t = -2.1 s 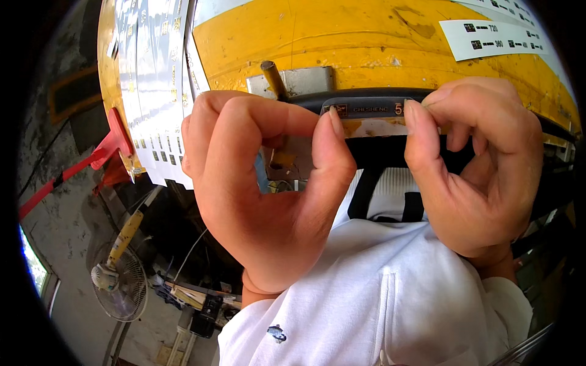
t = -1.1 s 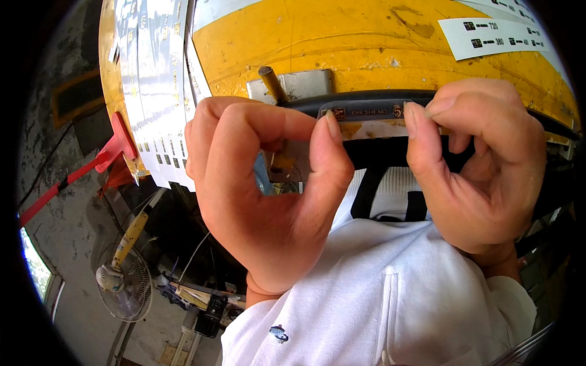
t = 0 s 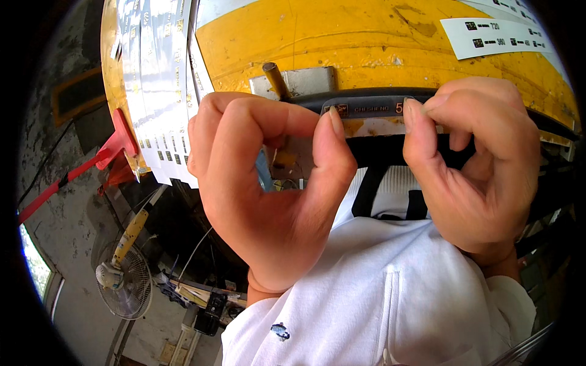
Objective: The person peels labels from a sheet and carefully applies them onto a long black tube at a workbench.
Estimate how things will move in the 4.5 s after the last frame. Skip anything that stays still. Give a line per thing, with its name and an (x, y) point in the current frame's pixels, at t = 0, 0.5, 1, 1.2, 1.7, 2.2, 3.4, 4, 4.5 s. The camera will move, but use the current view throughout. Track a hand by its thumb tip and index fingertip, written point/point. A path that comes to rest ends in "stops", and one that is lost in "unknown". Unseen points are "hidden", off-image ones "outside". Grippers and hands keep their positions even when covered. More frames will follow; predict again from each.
long black tube: (548, 123) (548, 123) (548, 123) (548, 123) (472, 102) (475, 106) (555, 239) (548, 206) hidden
clear label with gold lettering: (369, 108) (368, 105) (365, 98) (368, 106) (381, 99) (372, 96) hidden hidden hidden
left hand: (319, 114)/(299, 136) (312, 113)/(292, 133) (311, 108)/(292, 127) (301, 111)/(282, 131) (274, 107)/(273, 108) (280, 107)/(273, 106) (471, 303)/(436, 278) (498, 232)/(503, 228) (529, 293)/(542, 267)
right hand: (419, 117)/(433, 106) (400, 161)/(354, 115) (411, 156)/(373, 95) (435, 147)/(419, 92) (403, 149)/(348, 90) (428, 155)/(405, 89) unknown

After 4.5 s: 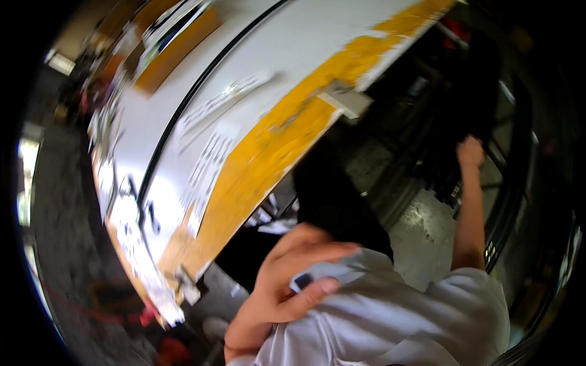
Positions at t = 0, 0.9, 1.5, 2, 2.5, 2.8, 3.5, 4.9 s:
long black tube: (197, 84) (175, 106) (153, 200) (211, 212) (232, 207) (235, 211) (241, 193) (241, 193)
left hand: (340, 284)/(347, 247) (173, 279)/(204, 260) (167, 236)/(151, 224) (205, 248)/(187, 241) (222, 242)/(206, 230) (222, 245)/(206, 231) (199, 230)/(187, 221) (220, 220)/(191, 202)
right hand: (461, 144)/(467, 139) (223, 68)/(198, 71) (260, 38)/(226, 53) (313, 78)/(293, 73) (316, 114)/(299, 112) (312, 129)/(293, 126) (236, 149)/(225, 143) (217, 165)/(208, 157)

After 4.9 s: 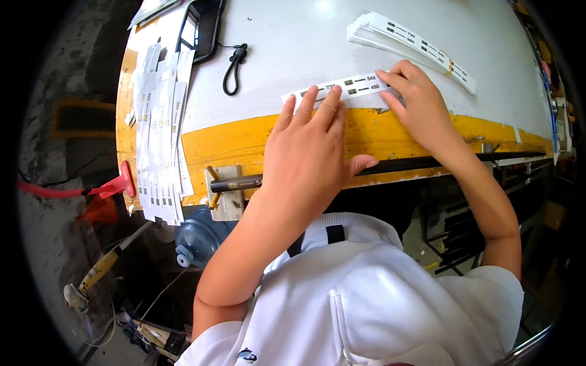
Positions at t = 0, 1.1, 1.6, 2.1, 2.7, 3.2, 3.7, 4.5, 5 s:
clear label with gold lettering: (361, 80) (362, 81) (361, 81) (360, 75) (363, 207) (295, 239) (244, 203) (248, 182) (249, 182)
left hand: (367, 158)/(339, 103) (371, 154)/(344, 98) (369, 157)/(343, 105) (369, 148)/(348, 104) (337, 188)/(329, 193) (282, 235)/(270, 236) (231, 203)/(222, 209) (233, 186)/(223, 191) (236, 186)/(224, 195)
right hand: (384, 94)/(381, 76) (383, 90)/(388, 80) (380, 75)/(386, 74) (385, 69)/(377, 67) (402, 186)/(406, 185) (332, 227)/(336, 221) (283, 197)/(274, 189) (280, 183)/(267, 177) (284, 187)/(270, 177)

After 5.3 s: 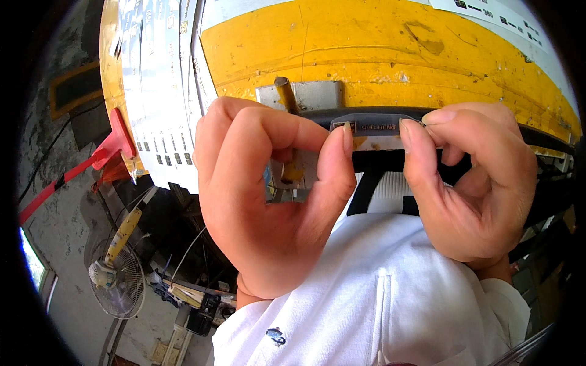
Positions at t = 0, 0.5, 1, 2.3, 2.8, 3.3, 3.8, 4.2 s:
right hand: (422, 136)/(435, 119) (424, 136)/(440, 118) (419, 135)/(440, 112) (425, 134)/(437, 105) (410, 193)/(384, 165) (446, 138)/(443, 114) (442, 136)/(442, 126) (461, 167)/(462, 138)

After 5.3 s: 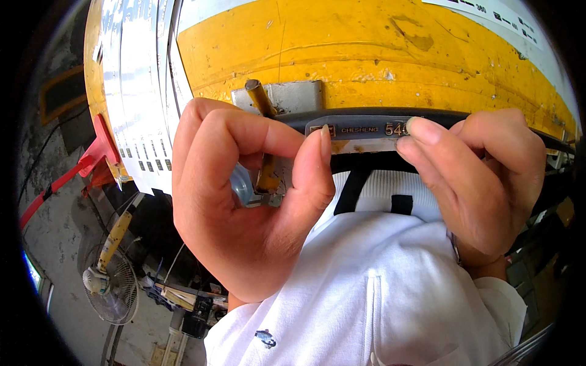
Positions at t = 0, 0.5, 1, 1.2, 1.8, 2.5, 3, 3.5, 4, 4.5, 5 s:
clear label with gold lettering: (362, 129) (364, 130) (363, 142) (359, 155) (270, 157) (267, 139) (291, 129) (289, 124) (290, 121) (285, 117) (282, 120)
left hand: (311, 133)/(282, 158) (315, 133)/(283, 160) (312, 141)/(284, 156) (310, 166)/(268, 174) (156, 259)/(186, 163) (165, 230)/(188, 134) (176, 210)/(206, 124) (185, 204)/(207, 125) (204, 198)/(213, 123) (202, 196)/(213, 123) (201, 197)/(217, 136)
right hand: (418, 142)/(427, 136) (419, 141)/(425, 133) (420, 173)/(440, 175) (434, 181)/(447, 160) (416, 138)/(421, 126) (437, 132)/(444, 125) (426, 148)/(442, 142) (410, 191)/(447, 212) (399, 216)/(401, 219) (414, 147)/(414, 134) (425, 177)/(444, 165)

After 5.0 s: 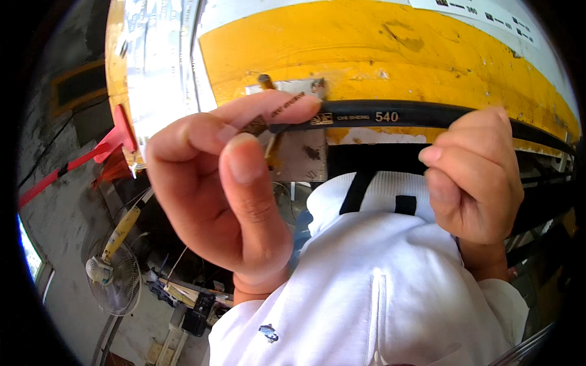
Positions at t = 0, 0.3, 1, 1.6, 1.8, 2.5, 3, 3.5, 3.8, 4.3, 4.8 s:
clear label with gold lettering: (287, 103) (288, 137) (395, 316) (443, 279) (438, 249) (351, 134) (355, 117) (363, 119) (363, 120) (358, 121) (357, 123)
left hand: (217, 157)/(233, 116) (201, 197)/(229, 147) (292, 359)/(319, 280) (376, 337)/(384, 279) (395, 294)/(368, 254) (296, 135)/(278, 151) (301, 124)/(283, 138) (312, 128)/(290, 141) (308, 132)/(291, 143) stops
right hand: (418, 164)/(433, 151) (469, 184)/(461, 201) (464, 241)/(477, 218) (472, 294)/(477, 225) (471, 241)/(478, 223) (412, 132)/(423, 136) (401, 121)/(411, 124) (420, 126)/(421, 124) (417, 129)/(418, 128) (414, 129)/(417, 126) (414, 134)/(418, 129)

